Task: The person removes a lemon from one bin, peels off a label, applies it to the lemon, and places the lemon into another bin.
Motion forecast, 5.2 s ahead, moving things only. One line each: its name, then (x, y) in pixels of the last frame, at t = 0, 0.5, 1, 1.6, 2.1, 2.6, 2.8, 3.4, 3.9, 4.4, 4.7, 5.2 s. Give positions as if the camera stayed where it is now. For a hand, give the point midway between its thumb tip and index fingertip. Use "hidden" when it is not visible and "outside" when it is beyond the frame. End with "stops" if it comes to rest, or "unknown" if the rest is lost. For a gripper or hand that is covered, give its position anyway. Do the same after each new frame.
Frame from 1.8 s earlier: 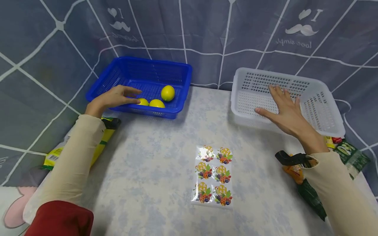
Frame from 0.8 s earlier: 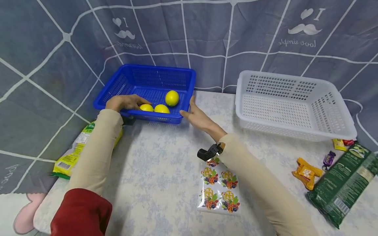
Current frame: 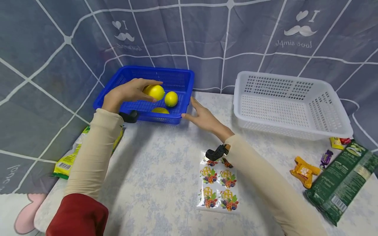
yellow lemon: (155, 92) (194, 104) (211, 109) (214, 123) (214, 126) (214, 127) (214, 127) (216, 131) hidden hidden hidden hidden
sheet of fruit stickers: (218, 180) (218, 180) (218, 180) (218, 180) (218, 180) (218, 180) (219, 179) (220, 162) (223, 147) (224, 146) (226, 153) (215, 177)
colorful fruit sticker: (211, 157) (211, 157) (211, 157) (211, 157) (211, 157) (211, 157) (211, 157) (212, 141) (212, 133) (212, 135) (215, 133) (215, 132)
colorful fruit sticker: (229, 159) (229, 159) (229, 159) (229, 159) (229, 159) (229, 159) (229, 159) (233, 142) (235, 134) (235, 135) (236, 134) (224, 155)
left hand: (157, 92) (195, 103) (209, 105) (209, 122) (209, 125) (209, 124) (209, 124) (211, 125) stops
right hand: (184, 104) (198, 105) (210, 109) (213, 122) (215, 125) (225, 149) (228, 158) (232, 141) (236, 136) (236, 136) (236, 138) (222, 157)

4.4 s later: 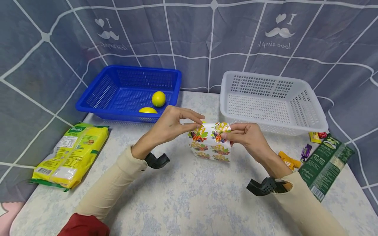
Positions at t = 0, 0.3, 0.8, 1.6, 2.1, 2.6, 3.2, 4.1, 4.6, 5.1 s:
sheet of fruit stickers: (210, 144) (212, 151) (203, 175) (209, 177) stops
colorful fruit sticker: (221, 132) (222, 132) (211, 153) (215, 155) stops
right hand: (221, 134) (221, 136) (209, 155) (206, 129) (194, 132) (197, 135) stops

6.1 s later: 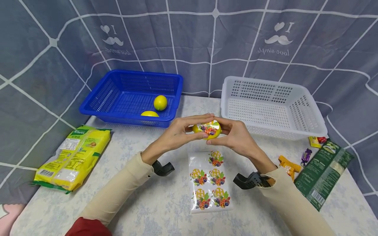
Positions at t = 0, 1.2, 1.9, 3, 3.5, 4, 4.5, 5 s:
yellow lemon: (207, 130) (216, 120) (244, 110) (241, 121) (238, 122) stops
colorful fruit sticker: (209, 128) (217, 117) (246, 108) (244, 118) (240, 118) stops
left hand: (208, 127) (217, 115) (248, 108) (244, 119) (232, 102) (171, 102) (146, 111) (147, 114)
right hand: (206, 129) (319, 116) (319, 118) (319, 119) (316, 120) (273, 103) (189, 103) (169, 109)

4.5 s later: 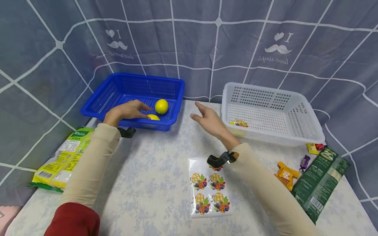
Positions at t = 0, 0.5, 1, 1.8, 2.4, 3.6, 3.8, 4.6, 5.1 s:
yellow lemon: (152, 118) (152, 118) (152, 117) (164, 106) (188, 114) (204, 124) (202, 132) (202, 135) (202, 138)
left hand: (149, 114) (149, 117) (150, 116) (162, 104) (186, 112) (198, 122) (196, 130) (196, 134) (195, 136)
right hand: (192, 107) (172, 112) (173, 115) (178, 114) (187, 113) (205, 123) (202, 130) (212, 138) (214, 162)

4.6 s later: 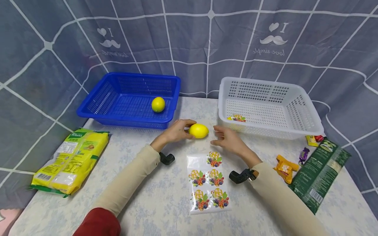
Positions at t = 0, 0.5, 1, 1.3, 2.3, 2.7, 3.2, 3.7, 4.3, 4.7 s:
sheet of fruit stickers: (208, 182) (208, 182) (204, 176) (200, 167) (200, 175) (201, 182) stops
colorful fruit sticker: (214, 159) (214, 159) (211, 152) (209, 144) (205, 134) (205, 134) (205, 134) (204, 134) stops
left hand: (193, 131) (193, 133) (199, 129) (208, 140) (201, 129) (200, 129) (200, 130) (198, 129) (195, 129) (196, 128)
right hand: (210, 135) (212, 158) (211, 151) (210, 143) (209, 155) (210, 163) (216, 151) (197, 134) stops

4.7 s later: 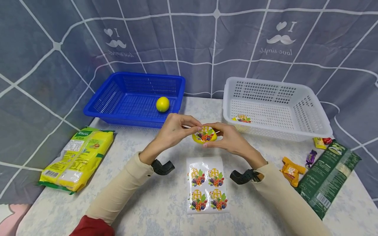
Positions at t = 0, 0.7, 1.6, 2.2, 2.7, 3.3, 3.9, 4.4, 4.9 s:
yellow lemon: (204, 136) (205, 137) (206, 138) (209, 137) (208, 137) (211, 137) (214, 134) (213, 132) (207, 131)
colorful fruit sticker: (206, 134) (207, 136) (209, 136) (210, 136) (210, 134) (212, 134) (214, 132) (213, 130) (209, 129)
left hand: (200, 129) (202, 128) (205, 131) (208, 131) (207, 129) (211, 133) (214, 131) (214, 130) (210, 130)
right hand: (201, 136) (202, 135) (202, 137) (204, 136) (205, 138) (207, 137) (211, 133) (218, 132) (282, 121)

